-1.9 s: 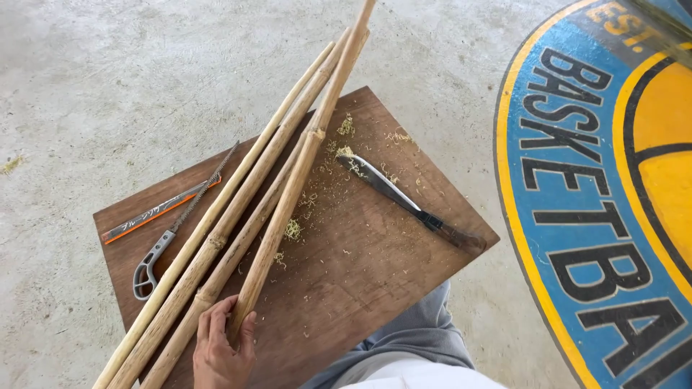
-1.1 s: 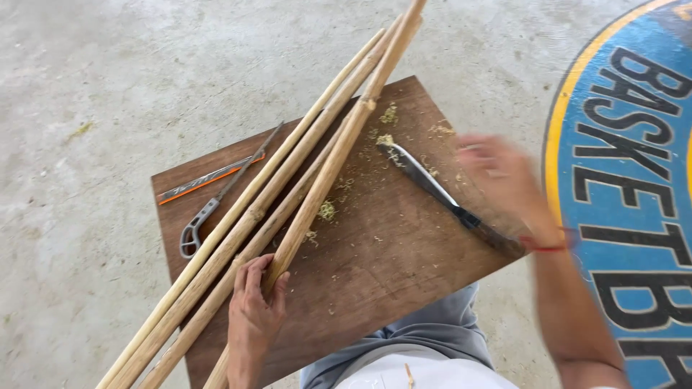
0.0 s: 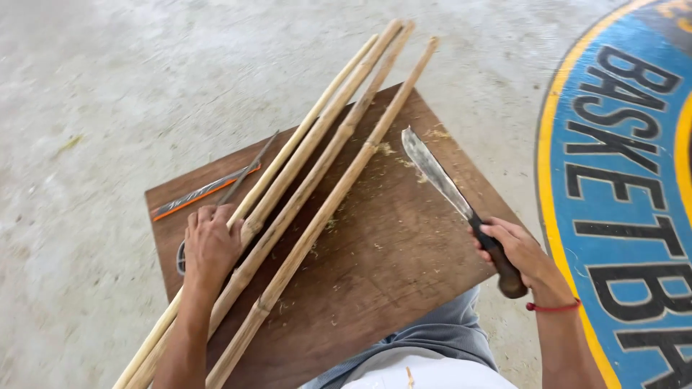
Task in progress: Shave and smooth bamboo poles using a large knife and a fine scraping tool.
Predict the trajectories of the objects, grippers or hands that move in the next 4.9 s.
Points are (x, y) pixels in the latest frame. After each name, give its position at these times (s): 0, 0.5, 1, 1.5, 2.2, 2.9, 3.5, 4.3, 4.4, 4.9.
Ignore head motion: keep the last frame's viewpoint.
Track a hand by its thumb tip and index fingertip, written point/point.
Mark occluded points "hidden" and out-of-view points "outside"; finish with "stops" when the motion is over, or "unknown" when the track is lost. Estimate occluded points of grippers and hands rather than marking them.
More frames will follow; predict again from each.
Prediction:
pale shaved bamboo strip: (240, 212) (246, 210) (237, 194) (263, 193) (347, 217) (331, 233) (341, 238) (335, 238) stops
large wooden-handled knife: (467, 213) (457, 214) (449, 227) (446, 199) (470, 204) (457, 222) (469, 191) (500, 229) (524, 231) (461, 204)
left hand: (244, 218)/(233, 204) (242, 225)/(230, 217) (224, 215)/(211, 211) (243, 248)/(234, 234) (324, 273)/(312, 252) (307, 277)/(298, 257) (327, 274)/(316, 251) (413, 225)/(431, 210) (404, 215)/(418, 197) (419, 169)/(410, 158)
right hand: (488, 227)/(476, 231) (464, 214)/(461, 227) (454, 236)/(446, 252) (448, 216)/(455, 211) (473, 215)/(471, 211) (461, 222)/(439, 221) (467, 204)/(461, 199) (505, 244)/(498, 223) (528, 245)/(524, 223) (476, 213)/(465, 214)

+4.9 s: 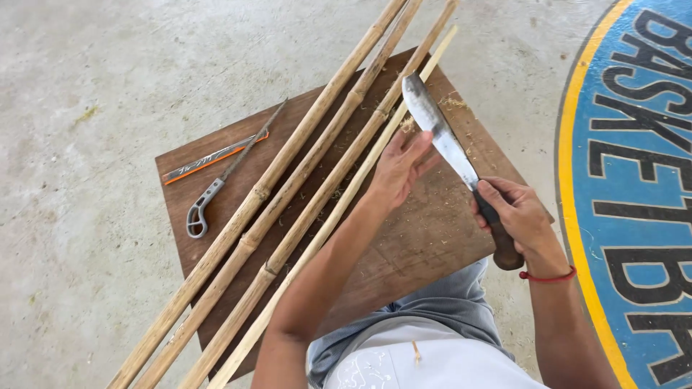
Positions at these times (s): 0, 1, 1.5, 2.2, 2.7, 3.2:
pale shaved bamboo strip: (336, 213) (334, 216) (298, 207) (278, 194) (256, 193) (212, 174)
slender bamboo pole: (317, 202) (317, 202) (307, 207) (280, 212) stops
large wooden-handled knife: (467, 176) (403, 261) (343, 234) stops
left hand: (425, 140)/(417, 129) (329, 228)/(323, 215) (272, 254)/(269, 234) (261, 231)/(260, 219) (205, 262)/(206, 242) (112, 246)/(100, 234)
right hand: (484, 187)/(473, 187) (428, 266)/(417, 248) (336, 209)/(319, 195) (357, 105)/(332, 115) outside (431, 38)/(439, 9)

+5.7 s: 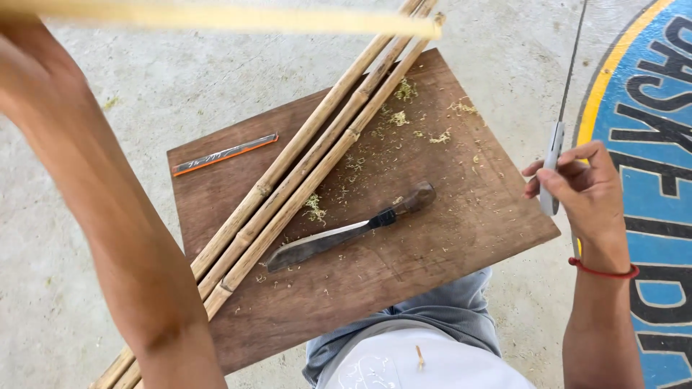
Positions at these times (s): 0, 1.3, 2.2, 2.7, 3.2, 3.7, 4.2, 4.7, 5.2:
pale shaved bamboo strip: hidden (335, 259) (340, 276) (313, 263) (333, 263) (345, 259) (345, 257) (289, 243) (306, 237)
large wooden-handled knife: (354, 229) (354, 229) (352, 213) (335, 194) (321, 206) stops
narrow saw with gray handle: (560, 119) (498, 97) (557, 125) (483, 111) (506, 107) (543, 128) (533, 145) (530, 146) (535, 159)
right hand: (548, 170)/(567, 164) (480, 129)/(499, 120) (516, 165)/(533, 158) (476, 143)/(490, 139) (501, 136)/(516, 134) (526, 144)/(528, 150) (522, 169)/(528, 174) (510, 173)/(519, 178) (518, 181)/(526, 188)

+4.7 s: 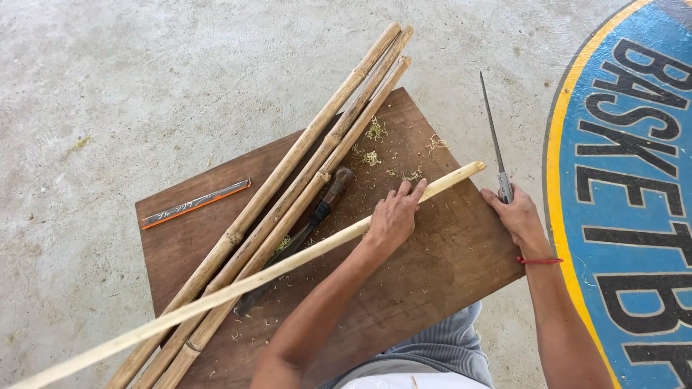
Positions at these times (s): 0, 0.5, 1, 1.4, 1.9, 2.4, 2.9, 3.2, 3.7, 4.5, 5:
pale shaved bamboo strip: (266, 276) (283, 269) (280, 264) (276, 266) (285, 250) (265, 226) (250, 246) (250, 262) (238, 247) (241, 245) (250, 234)
slender bamboo pole: (265, 252) (265, 252) (265, 252) (265, 252) (265, 252) (265, 252) (265, 252) (258, 247) (267, 223) (278, 198) (294, 192)
darker knotted bamboo pole: (249, 246) (249, 246) (249, 246) (249, 246) (249, 246) (249, 246) (249, 246) (245, 239) (262, 211) (271, 190) (284, 184)
thick bamboo pole: (234, 236) (234, 236) (234, 236) (234, 236) (234, 236) (234, 236) (235, 220) (234, 220) (251, 201) (271, 173) (277, 168)
narrow saw with gray handle: (501, 163) (506, 175) (479, 184) (486, 190) (494, 186) (498, 203) (495, 191) (400, 164) (405, 187) (414, 183) (430, 163)
left hand: (407, 204)/(423, 180) (390, 210)/(408, 186) (400, 194)/(400, 169) (399, 205)/(404, 177) (448, 176)/(440, 156) (447, 173)/(447, 155) (283, 226)/(266, 165) (264, 255)/(251, 183) (258, 242)/(270, 176) (297, 199)/(309, 176) (324, 194)/(336, 170)
right hand: (483, 191)/(493, 194) (491, 199)/(500, 204) (472, 207)/(485, 216) (481, 214)/(492, 224) (496, 206)/(497, 212) (501, 222)/(510, 213) (490, 211)/(503, 204) (419, 184)/(427, 181) (419, 208)/(433, 212) (428, 207)/(443, 211) (433, 182)/(444, 191)

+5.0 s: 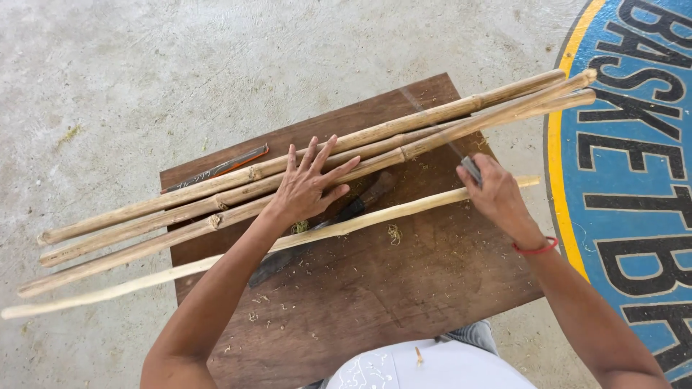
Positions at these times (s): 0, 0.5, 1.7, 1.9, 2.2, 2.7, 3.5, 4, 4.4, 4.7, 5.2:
pale shaved bamboo strip: (283, 242) (290, 261) (290, 261) (290, 261) (290, 261) (328, 236) (343, 220) (358, 209) (351, 208) (345, 211) (342, 212)
slender bamboo pole: (309, 185) (307, 184) (302, 221) (304, 206) (298, 198) stops
darker knotted bamboo pole: (297, 176) (293, 179) (286, 210) (290, 198) (286, 190) stops
thick bamboo pole: (290, 160) (281, 167) (257, 184) (253, 182) (251, 176) stops
narrow saw with gray handle: (455, 149) (441, 89) (456, 103) (513, 104) (526, 128) (545, 186) (536, 202) (515, 178) (525, 184) (548, 200) (544, 199)
left hand: (347, 188)/(358, 161) (344, 177)/(351, 155) (323, 197)/(304, 164) (326, 193)/(305, 158) (385, 188)/(377, 156) (474, 164)/(478, 146) (478, 160)/(470, 148) stops
right hand: (460, 168)/(470, 177) (448, 113)/(455, 122) (452, 116)/(464, 120) (503, 129)/(515, 135) (525, 155)/(533, 150) (560, 206)/(559, 202) (553, 218)/(554, 217) (531, 194)/(529, 197) (537, 198)/(536, 204) (558, 209)/(557, 209) (554, 207)/(556, 206)

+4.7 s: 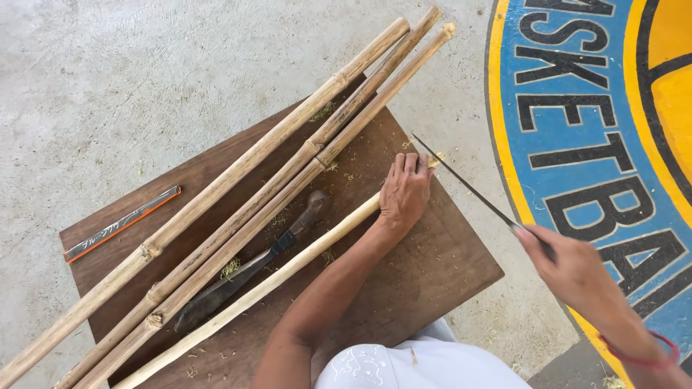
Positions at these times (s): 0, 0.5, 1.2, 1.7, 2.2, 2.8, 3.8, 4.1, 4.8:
pale shaved bamboo strip: (279, 276) (274, 278) (280, 275) (273, 276) (277, 274) (268, 278) (264, 285) (263, 289) (247, 284)
narrow saw with gray handle: (503, 216) (499, 215) (460, 185) (465, 191) (474, 199) (444, 161) (453, 179) (517, 242) (524, 247)
right hand: (513, 229)/(513, 223) (509, 226)/(512, 220) (478, 201)/(477, 203) (480, 207)/(479, 211) (488, 214)/(490, 210) (457, 179)/(460, 180) (473, 202)/(477, 202) (525, 249)/(528, 244) (536, 267)/(546, 266)

